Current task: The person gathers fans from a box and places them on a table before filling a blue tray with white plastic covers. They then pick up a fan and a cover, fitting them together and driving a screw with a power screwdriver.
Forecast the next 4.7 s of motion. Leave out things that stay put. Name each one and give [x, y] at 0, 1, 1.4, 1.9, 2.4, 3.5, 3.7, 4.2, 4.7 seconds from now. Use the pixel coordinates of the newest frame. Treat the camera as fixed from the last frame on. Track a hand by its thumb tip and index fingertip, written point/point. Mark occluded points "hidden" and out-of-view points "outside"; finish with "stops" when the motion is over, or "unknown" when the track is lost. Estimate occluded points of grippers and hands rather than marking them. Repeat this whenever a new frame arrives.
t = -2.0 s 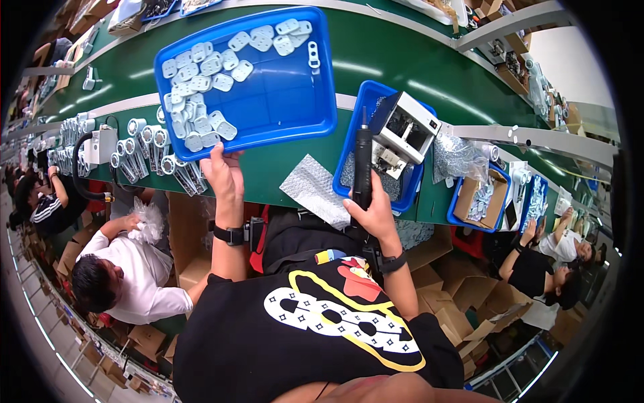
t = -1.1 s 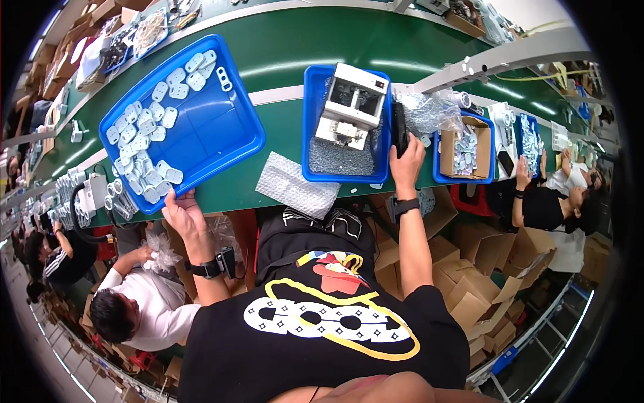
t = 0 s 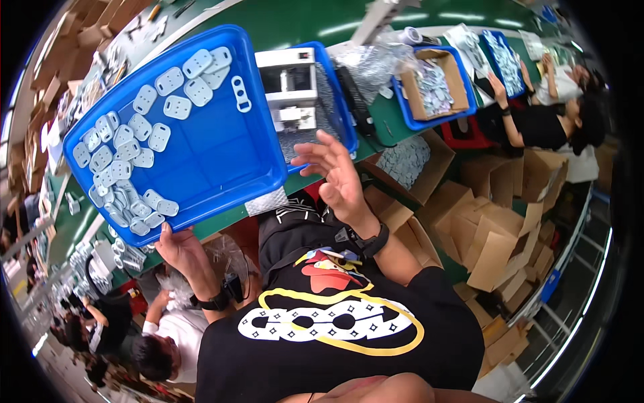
blue plastic tray for covers: [179, 136] [360, 201] [346, 177] [354, 175] [360, 176] [369, 170] [372, 172] [343, 169] [320, 151]
oblong white plastic piece with holes: [240, 94] [376, 242] hidden hidden hidden [287, 97] hidden hidden hidden
bunch of white plastic covers: [136, 151] [361, 186] [342, 149] [329, 139] [329, 142] hidden hidden hidden hidden
left hand: [161, 222]/[155, 211] [318, 184]/[323, 179] [303, 163]/[301, 151] [341, 156]/[345, 144] [333, 143]/[334, 135] [285, 111]/[290, 92] [248, 72]/[252, 51] [304, 153]/[304, 147] [274, 123]/[279, 118]
right hand: [309, 191]/[311, 138] [359, 246]/[375, 242] [355, 219]/[369, 214] [360, 211]/[377, 200] [367, 211]/[385, 201] [359, 192]/[372, 184] [365, 194]/[377, 188] [362, 210]/[367, 201] [371, 159]/[372, 153]

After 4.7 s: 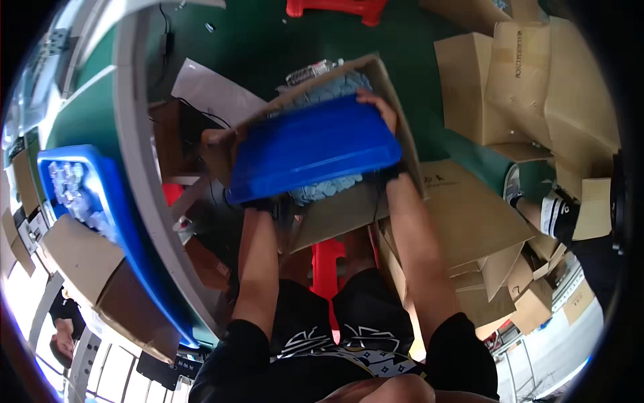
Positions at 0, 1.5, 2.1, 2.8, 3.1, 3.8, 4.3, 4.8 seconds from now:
blue plastic tray for covers: [314, 149] [312, 124] [314, 146] [317, 140] [317, 140] [321, 147] [328, 146] [342, 154]
bunch of white plastic covers: hidden [328, 166] [329, 168] [340, 165] [327, 157] [330, 156] [334, 151] [347, 158]
left hand: [262, 160]/[261, 150] [300, 166]/[301, 162] [272, 153]/[255, 148] [329, 175]/[321, 176] [294, 171]/[276, 177] [288, 152]/[267, 150] [278, 156]/[272, 152] [287, 162]/[282, 157]
right hand: [361, 110]/[355, 102] [347, 152]/[342, 156] [369, 105]/[375, 90] [352, 168]/[350, 173] [360, 157]/[370, 156] [368, 166]/[389, 150] [381, 98]/[385, 92] [400, 117]/[403, 121]

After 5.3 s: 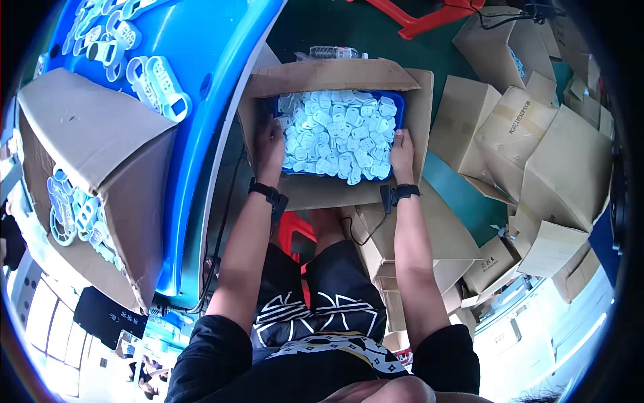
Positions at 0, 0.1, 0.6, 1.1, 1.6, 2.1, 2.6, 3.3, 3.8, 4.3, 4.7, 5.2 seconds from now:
blue plastic tray for covers: [338, 133] [339, 129] [337, 149] [337, 148] [355, 216] [263, 278] [370, 280] [437, 275] [275, 67] [259, 50] stops
bunch of white plastic covers: [337, 135] [339, 131] [340, 142] [340, 138] [358, 188] [286, 240] [368, 245] [427, 257] [282, 71] [261, 53] [256, 52] [256, 52]
left hand: [275, 122]/[271, 115] [275, 121]/[271, 114] [272, 150]/[265, 136] [266, 155]/[259, 138] [253, 250]/[241, 218] [166, 323]/[157, 299] [260, 366]/[243, 342] [352, 380]/[339, 364] [117, 111]/[109, 95] [121, 123]/[94, 109] [246, 247]/[244, 236] [246, 188]/[250, 177]
right hand: [398, 128]/[394, 133] [399, 128]/[396, 132] [410, 150]/[406, 152] [420, 148]/[415, 147] [458, 234]/[448, 226] [359, 342]/[360, 321] [472, 335]/[465, 322] [521, 327]/[518, 316] [374, 70]/[398, 70] [350, 91]/[379, 67] [369, 247]/[365, 236] [315, 176]/[318, 162]

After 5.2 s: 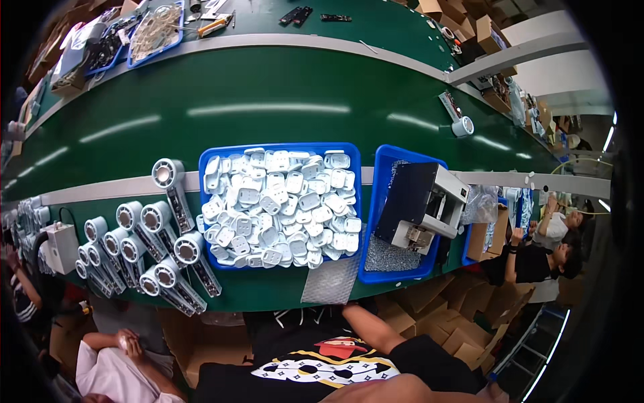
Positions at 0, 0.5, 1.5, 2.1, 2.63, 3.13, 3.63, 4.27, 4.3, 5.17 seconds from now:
black power screwdriver: [444, 248] [444, 248] [444, 248] [444, 248] [444, 248] [444, 248] [444, 248] [463, 246] [470, 249] [467, 268]
pale blue handheld fan: [195, 260] [195, 260] [195, 260] [195, 260] [194, 262] [285, 319] [348, 290] [324, 308] [316, 308] [339, 290]
white plastic cover: hidden hidden hidden hidden [342, 266] [366, 316] [374, 306] [345, 321] [338, 323] [363, 306]
left hand: [264, 306]/[264, 298] [272, 328]/[274, 321] [227, 386]/[229, 381] [183, 350]/[179, 339] [217, 305]/[194, 303] [309, 349]/[287, 318] [380, 308]/[376, 297] [357, 328]/[350, 306] [346, 327]/[340, 307] [362, 303]/[361, 294]
right hand: [320, 290]/[320, 280] [332, 284]/[329, 273] [433, 324]/[436, 313] [383, 307]/[386, 297] [339, 271]/[345, 260] [375, 312]/[380, 294] [400, 285]/[406, 281] [461, 262]/[469, 250] [470, 268]/[481, 253] [480, 307]/[480, 255]

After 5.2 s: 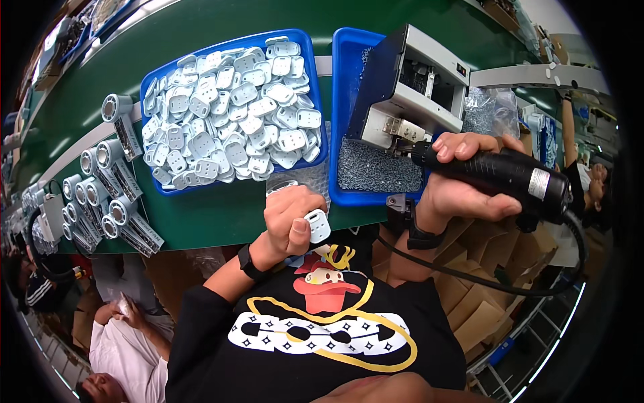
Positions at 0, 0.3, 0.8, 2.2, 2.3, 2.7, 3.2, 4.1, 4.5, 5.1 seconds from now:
black power screwdriver: [493, 175] [500, 176] [359, 154] [311, 243] [309, 242] [297, 225] [396, 282] [485, 254] [471, 280] [211, 265]
bubble wrap sheet: [299, 181] [299, 181] [299, 181] [295, 197] [293, 196] [282, 192] [288, 198] stops
pale blue handheld fan: [299, 209] [293, 213] [163, 228] [142, 207] [144, 206] [138, 208] [149, 211] [145, 193] [150, 191] [153, 241]
white plastic cover: [316, 226] [317, 228] [136, 207] [138, 182] [140, 182] [137, 181] [148, 182] [141, 164] [141, 167] [117, 254]
left hand: [305, 217]/[318, 209] [306, 217]/[316, 205] [117, 210]/[130, 191] [128, 173]/[142, 165] [130, 174]/[144, 167] [130, 170]/[143, 165] [136, 171]/[150, 175] [131, 155]/[145, 153] [128, 156]/[146, 154] [100, 253]/[125, 239]
right hand: [523, 239]/[512, 139] [524, 187]/[507, 143] [335, 177]/[348, 147] [312, 255]/[288, 228] [310, 255]/[288, 229] [298, 242]/[282, 211] [344, 281]/[372, 255] [486, 301]/[516, 286] [481, 348]/[530, 300] [132, 383]/[131, 224]

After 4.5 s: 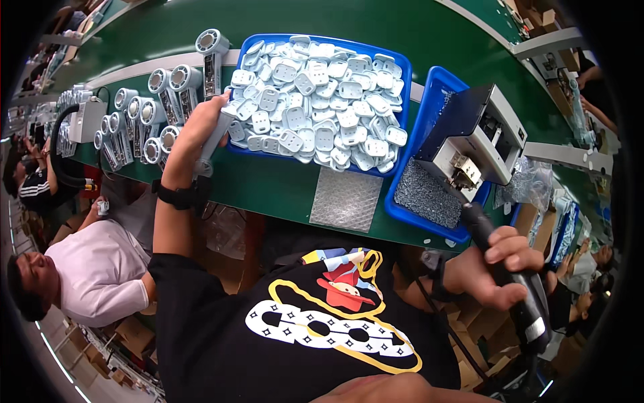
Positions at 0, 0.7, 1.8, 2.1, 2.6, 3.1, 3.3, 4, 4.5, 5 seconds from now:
black power screwdriver: [506, 274] [366, 179] [483, 247] [463, 214] [514, 201] [480, 248] [469, 224] [508, 221] [475, 253] [472, 253]
pale blue handheld fan: [213, 141] [182, 189] [369, 179] [367, 179] [370, 176] [366, 183] [368, 183] [373, 183] [368, 186] [369, 190]
white plastic cover: [229, 110] [180, 173] [392, 202] [392, 202] [393, 199] [391, 204] [393, 205] [395, 206] [393, 207] [397, 212]
left hand: [223, 93]/[236, 102] [162, 163]/[196, 163] [391, 184]/[395, 191] [389, 187]/[392, 193] [395, 184]/[398, 190] [389, 189]/[393, 193] [391, 189]/[393, 194] [396, 190]/[398, 196] [391, 193]/[393, 197] [396, 194]/[395, 201]
right hand: [523, 307]/[550, 282] [340, 246]/[376, 107] [531, 318]/[546, 234] [507, 261]/[528, 187] [542, 255]/[554, 184] [530, 300]/[545, 230] [521, 273]/[536, 203] [537, 270]/[546, 197] [513, 313]/[529, 246] [489, 326]/[503, 243]

